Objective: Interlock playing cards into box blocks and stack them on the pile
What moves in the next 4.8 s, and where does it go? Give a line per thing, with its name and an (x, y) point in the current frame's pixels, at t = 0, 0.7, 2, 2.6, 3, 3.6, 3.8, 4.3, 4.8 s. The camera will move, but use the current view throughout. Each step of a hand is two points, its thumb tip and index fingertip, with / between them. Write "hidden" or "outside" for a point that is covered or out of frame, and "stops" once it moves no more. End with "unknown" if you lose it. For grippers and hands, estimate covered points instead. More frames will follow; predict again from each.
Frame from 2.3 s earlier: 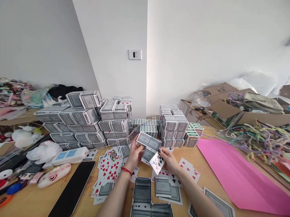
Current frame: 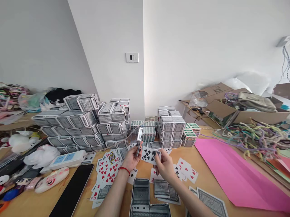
interlocked grey playing-card panel: (139, 141) (145, 143) (145, 142) (146, 143) (148, 145) (153, 148) (152, 146) stops
black spades playing card: (150, 155) (154, 151) (154, 152) (153, 155) (153, 156) (155, 158) (155, 156) (157, 154) (157, 153)
left hand: (138, 147)/(140, 143) (139, 148)/(138, 145) (139, 147)/(138, 146) (140, 148)/(140, 146) (141, 147)/(141, 144) (146, 150)/(146, 147) (144, 149)/(143, 146) (143, 151)/(146, 146) (145, 155)/(148, 149)
right hand: (155, 154)/(157, 159) (158, 152)/(158, 155) (159, 154)/(158, 158) (157, 155)/(157, 158) (157, 155)/(155, 156) (157, 155)/(158, 160) (156, 154)/(159, 158) (159, 152)/(159, 155) (161, 152)/(162, 156)

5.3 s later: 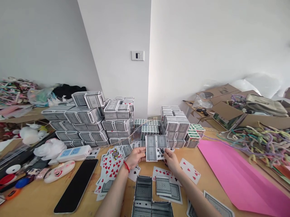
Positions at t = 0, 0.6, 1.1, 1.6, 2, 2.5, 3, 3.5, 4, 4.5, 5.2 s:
left hand: (149, 154)/(151, 149) (148, 157)/(153, 150) (149, 154)/(153, 151) (150, 154)/(152, 153) (151, 155)/(153, 153) (152, 157)/(154, 158) (148, 153)/(149, 152) (148, 154)/(150, 154) (149, 155)/(150, 156) (158, 156)/(156, 148) (155, 155)/(155, 148)
right hand: (163, 151)/(164, 156) (160, 153)/(162, 158) (161, 153)/(161, 157) (162, 152)/(161, 154) (163, 152)/(162, 155) (161, 155)/(159, 155) (162, 151)/(160, 156) (159, 157)/(157, 159) (156, 155)/(159, 161) (153, 158)/(152, 159) (153, 158)/(151, 154)

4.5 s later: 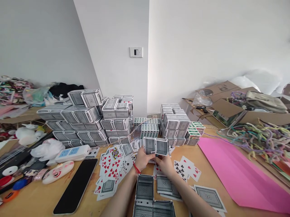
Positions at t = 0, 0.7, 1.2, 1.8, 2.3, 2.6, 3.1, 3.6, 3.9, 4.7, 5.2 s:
interlocked grey playing-card panel: (155, 148) (154, 149) (153, 149) (154, 146) (152, 142) (151, 143) (155, 146) (150, 144) (148, 142) (144, 140) (142, 140)
black clubs playing card: (179, 170) (179, 170) (179, 170) (179, 170) (179, 170) (179, 170) (179, 170) (179, 170) (180, 174) (168, 152) (164, 149)
left hand: (158, 155)/(156, 146) (156, 154)/(155, 147) (154, 153)/(154, 146) (153, 151)/(154, 144) (150, 148)/(152, 145) (150, 150)/(151, 142) (142, 150)/(149, 148) (144, 148)/(145, 146) (144, 148)/(145, 144) (141, 145)/(141, 137) (135, 146)/(140, 136)
right hand: (153, 157)/(153, 158) (154, 157)/(151, 153) (153, 158)/(151, 155) (153, 157)/(153, 159) (157, 151)/(153, 151) (158, 150)/(156, 152) (167, 145)/(164, 142) (170, 148)/(170, 146) (183, 179)/(173, 157) (169, 150)/(173, 153) (165, 148)/(166, 147)

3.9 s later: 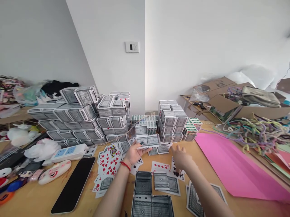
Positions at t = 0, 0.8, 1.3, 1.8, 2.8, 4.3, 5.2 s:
interlocked grey playing-card panel: (146, 139) (141, 137) (139, 138) (140, 137) (142, 141) stops
black clubs playing card: (178, 169) (164, 149) (161, 146) (161, 147) (164, 140) stops
left hand: (142, 145)/(142, 141) (138, 143)/(139, 135) (133, 144)/(138, 133) (133, 144)/(138, 133) (134, 144)/(140, 133) (133, 145)/(137, 136) (134, 144)/(136, 135)
right hand: (181, 174)/(171, 153) (167, 147)/(170, 149) (163, 144)/(163, 143) (163, 145)/(162, 143) (167, 139)/(165, 136) (168, 139)/(166, 137) (164, 140)/(163, 139)

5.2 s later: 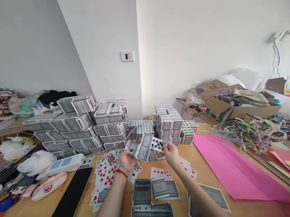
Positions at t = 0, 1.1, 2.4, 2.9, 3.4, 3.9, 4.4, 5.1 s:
interlocked grey playing-card panel: (141, 148) (143, 150) (146, 152) (146, 152) (151, 161) (149, 164) (145, 166) (142, 168)
black clubs playing card: (159, 145) (159, 146) (160, 148) (160, 149) (158, 146) (154, 148) (149, 150) (145, 149)
left hand: (132, 151)/(134, 141) (134, 152)/(138, 141) (137, 155)/(140, 147) (138, 155)/(140, 149) (134, 145)/(143, 143) (146, 154)/(147, 151) stops
right hand: (162, 144)/(161, 144) (161, 145)/(160, 147) (159, 146)/(158, 147) (158, 146)/(158, 148) (158, 147)/(158, 149) (156, 151)/(153, 152) (155, 157)/(150, 149) (147, 165)/(147, 152)

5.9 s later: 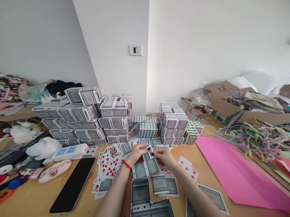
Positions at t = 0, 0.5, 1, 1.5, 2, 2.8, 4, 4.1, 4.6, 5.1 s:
interlocked grey playing-card panel: (147, 164) (147, 165) (148, 166) (148, 167) (147, 168) (147, 159) (152, 150) (152, 150) (157, 153) (163, 149)
left hand: (150, 150)/(151, 147) (151, 150)/(152, 150) (152, 152)/(152, 151) (151, 151)/(152, 152) (150, 151)/(151, 153) (144, 143)/(145, 144) (141, 143)/(141, 140) (142, 144)/(143, 140) (142, 142)/(147, 137) (146, 187)/(155, 173)
right hand: (153, 153)/(152, 155) (151, 154)/(154, 157) (154, 156)/(156, 157) (153, 156)/(156, 158) (154, 157)/(156, 159) (154, 155)/(153, 149) (161, 146)/(158, 147) (161, 146)/(158, 148) (165, 143)/(155, 147) (172, 142)/(161, 144)

